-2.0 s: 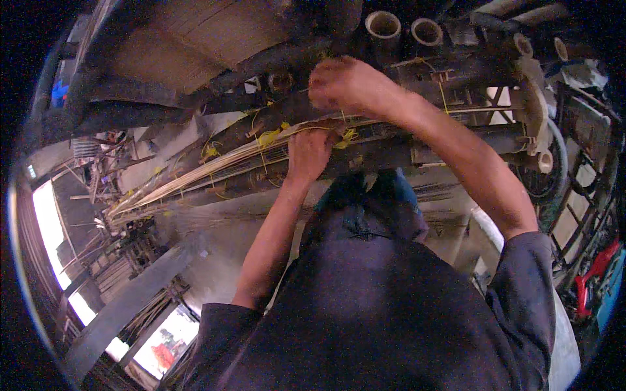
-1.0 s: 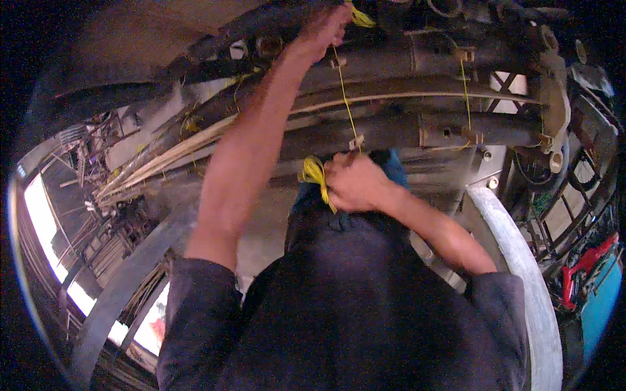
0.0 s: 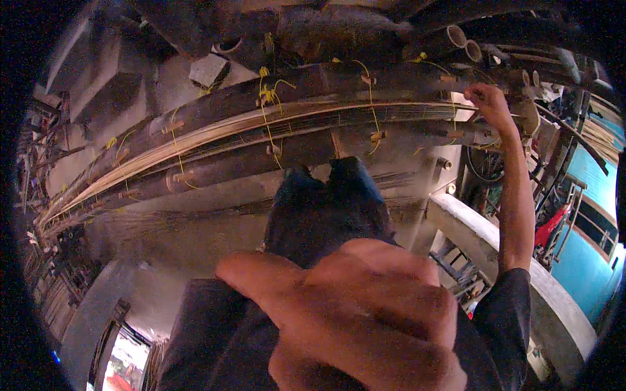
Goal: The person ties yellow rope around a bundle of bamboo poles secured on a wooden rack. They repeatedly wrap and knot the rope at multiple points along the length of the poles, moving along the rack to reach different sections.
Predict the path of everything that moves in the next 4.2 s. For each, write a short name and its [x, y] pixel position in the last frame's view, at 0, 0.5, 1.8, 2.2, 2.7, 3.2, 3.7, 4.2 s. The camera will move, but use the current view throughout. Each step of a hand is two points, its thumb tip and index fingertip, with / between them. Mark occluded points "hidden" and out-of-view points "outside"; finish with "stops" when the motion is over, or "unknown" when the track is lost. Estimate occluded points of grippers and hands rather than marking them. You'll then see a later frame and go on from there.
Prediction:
yellow rope with bundled ends: [372, 108] [372, 108] [372, 108] [295, 89] [371, 125] [370, 115] stops
yellow rope with bundled ends: [266, 117] [266, 117] [266, 117] [266, 117] [266, 117] [266, 117] [235, 106] [268, 137]
left hand: outside [432, 95]/[426, 93] [312, 98]/[312, 91] [357, 107]/[350, 99] [368, 94]/[360, 98] [301, 17]/[291, 21] [285, 121]/[279, 117] [258, 106]/[260, 107]
right hand: [465, 95]/[465, 94] [451, 96]/[448, 93] [381, 182]/[377, 171] [312, 42]/[307, 31] [335, 185]/[340, 180] [335, 219]/[324, 190] [194, 88]/[200, 75] [249, 196]/[243, 188]

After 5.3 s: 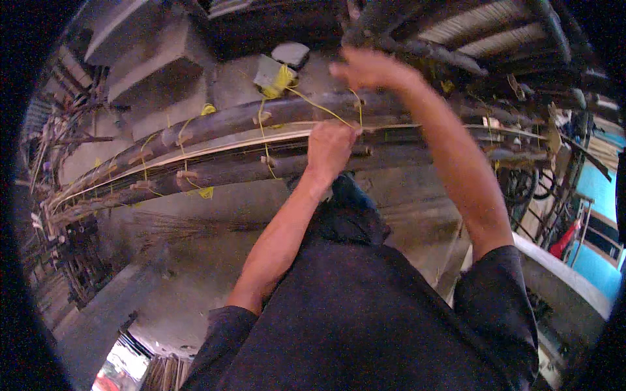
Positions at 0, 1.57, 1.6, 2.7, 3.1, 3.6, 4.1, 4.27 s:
yellow rope with bundled ends: [313, 104] hidden hidden [351, 117] stops
yellow rope with bundled ends: [265, 142] [251, 99] [260, 95] [206, 155] [266, 130] stops
yellow rope with bundled ends: [183, 152] [183, 152] [183, 152] [183, 152] [201, 164] [179, 134] [191, 159] [192, 157]
left hand: [360, 126]/[355, 124] [287, 135]/[284, 134] [288, 136]/[285, 134] [196, 95]/[203, 92] [179, 157]/[182, 143] [203, 154]/[201, 154] [187, 108]/[191, 124] [188, 74]/[194, 82]
right hand: [330, 72]/[332, 60] [241, 58]/[260, 58] [251, 65]/[269, 65] [205, 201]/[211, 195] [201, 193]/[209, 185] [177, 106]/[186, 97] [194, 217]/[191, 210] [200, 217]/[197, 212]

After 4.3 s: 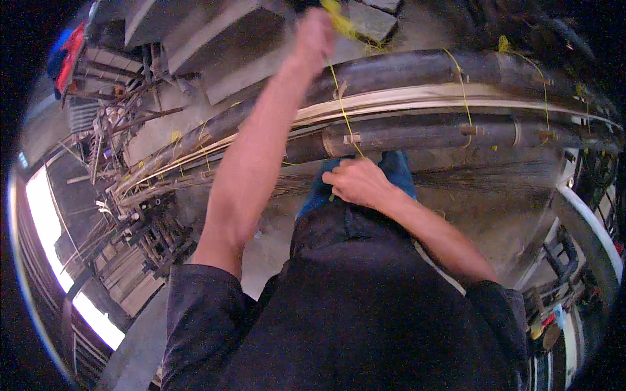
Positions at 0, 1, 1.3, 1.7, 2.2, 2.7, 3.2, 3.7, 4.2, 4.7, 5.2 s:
yellow rope with bundled ends: [278, 116] [278, 116] [262, 130] [270, 108] [268, 137] [257, 138] [257, 138] [257, 138] [257, 138] [257, 138] hidden
yellow rope with bundled ends: [210, 143] [210, 143] [210, 143] [210, 143] [210, 143] [210, 143] [157, 137] [189, 148] [204, 171] [192, 166] [192, 166]
left hand: [314, 10]/[322, 21] [197, 152]/[208, 141] [282, 131]/[283, 127] [286, 116]/[285, 118] [252, 69]/[262, 83] [226, 70]/[235, 63] [224, 151]/[225, 145] [220, 146]/[220, 144] [200, 91]/[207, 104] [182, 164]/[185, 155] [141, 160]/[145, 155]
right hand: [339, 187]/[335, 181] [320, 194]/[324, 178] [232, 155]/[236, 150] [237, 79]/[245, 63] [286, 190]/[287, 185] [246, 212]/[251, 191] [131, 157]/[140, 158] [212, 102]/[221, 100] [223, 153]/[214, 147] [256, 208]/[258, 204] [203, 179]/[203, 176]

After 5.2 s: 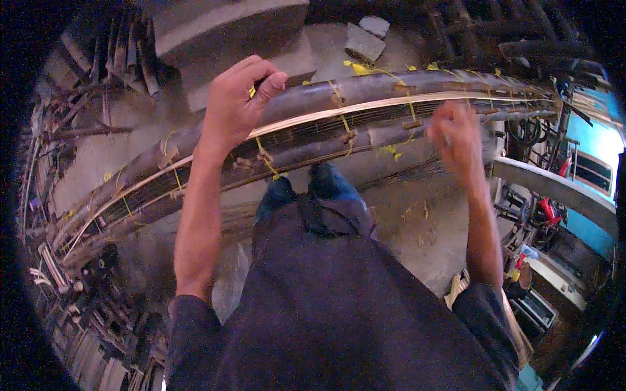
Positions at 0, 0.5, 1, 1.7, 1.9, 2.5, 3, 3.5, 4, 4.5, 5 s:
yellow rope with bundled ends: [345, 122] [345, 122] [303, 103] [338, 123] [339, 119] [310, 181] [310, 181] [310, 181] hidden hidden hidden
yellow rope with bundled ends: [262, 152] [262, 152] [262, 152] [262, 152] [262, 152] [226, 164] [251, 166] [261, 142] [252, 138] stops
yellow rope with bundled ends: [176, 171] [176, 171] [176, 171] [176, 171] [176, 171] [176, 171] [176, 171] [176, 171] [176, 171] [178, 170] [117, 177]
left hand: [289, 76]/[280, 76] [319, 71]/[314, 71] [341, 117]/[332, 113] [342, 51]/[334, 66] [321, 41]/[317, 53] [232, 143]/[245, 139] [223, 103]/[236, 127] [250, 61]/[244, 67] [128, 122]/[139, 118] [126, 161]/[130, 150] [186, 152]/[183, 152]
right hand: [424, 130]/[425, 127] [361, 195]/[356, 191] [286, 76]/[286, 68] [315, 191]/[318, 189] [328, 194]/[317, 181] [200, 127]/[196, 114] [250, 201]/[260, 198] [330, 103]/[329, 93] [358, 103]/[356, 96] [209, 219]/[215, 203] [127, 104]/[144, 96]

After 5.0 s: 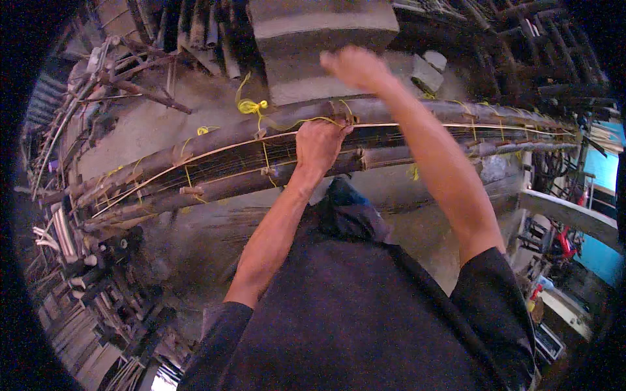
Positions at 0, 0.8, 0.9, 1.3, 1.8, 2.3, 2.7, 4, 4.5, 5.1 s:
yellow rope with bundled ends: [279, 123] [341, 124] [341, 133] [341, 133] [341, 133] [341, 133] [341, 133] [341, 133] hidden hidden
yellow rope with bundled ends: [265, 154] [265, 154] [265, 154] [256, 162] [241, 126] [252, 156] stops
yellow rope with bundled ends: [186, 166] [186, 166] [186, 166] [186, 166] [186, 166] [186, 166] [186, 166] [185, 171] [188, 183] [188, 183]
yellow rope with bundled ends: hidden hidden hidden [133, 185] [133, 185] [133, 185] [133, 185] [133, 185] [133, 185] [138, 205]
left hand: [346, 125]/[339, 126] [331, 67]/[322, 84] [311, 63]/[303, 73] [251, 134]/[251, 127] [262, 141]/[256, 141] [262, 84]/[264, 101] [191, 109]/[194, 106] [192, 113]/[196, 124] [123, 146]/[133, 144] [114, 202]/[122, 198]
right hand: [316, 58]/[323, 61] [368, 174]/[354, 160] [354, 275]/[327, 261] [268, 192]/[272, 194] [224, 100]/[238, 108] [250, 216]/[254, 213] [217, 229]/[216, 227] [197, 167]/[189, 159] [230, 170]/[239, 167] [168, 234]/[171, 233]

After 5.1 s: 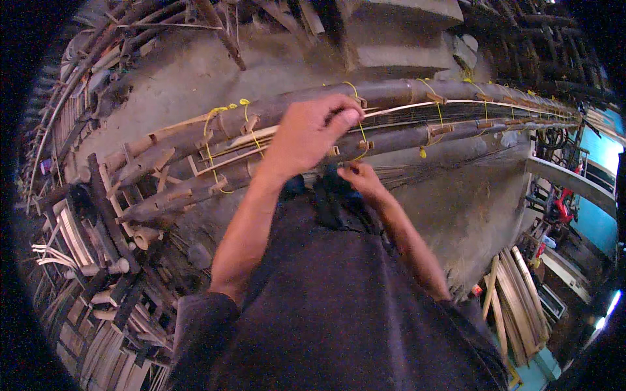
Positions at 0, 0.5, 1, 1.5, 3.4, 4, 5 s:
yellow rope with bundled ends: [361, 129] [360, 94] [368, 114] [363, 107] [363, 107] [363, 107] hidden
yellow rope with bundled ends: [209, 147] [209, 147] [209, 147] [209, 147] [172, 95] [220, 143] hidden
left hand: [352, 114]/[354, 112] [350, 67]/[353, 84] [355, 42]/[340, 53] [262, 67]/[257, 67] [226, 124]/[225, 122] [203, 115]/[213, 122] [464, 92]/[463, 85]
right hand: [356, 176]/[354, 176] [335, 55]/[346, 62] [332, 195]/[334, 194] [292, 198]/[289, 185] [153, 86]/[168, 83] [213, 199]/[220, 196] [389, 182]/[388, 182]

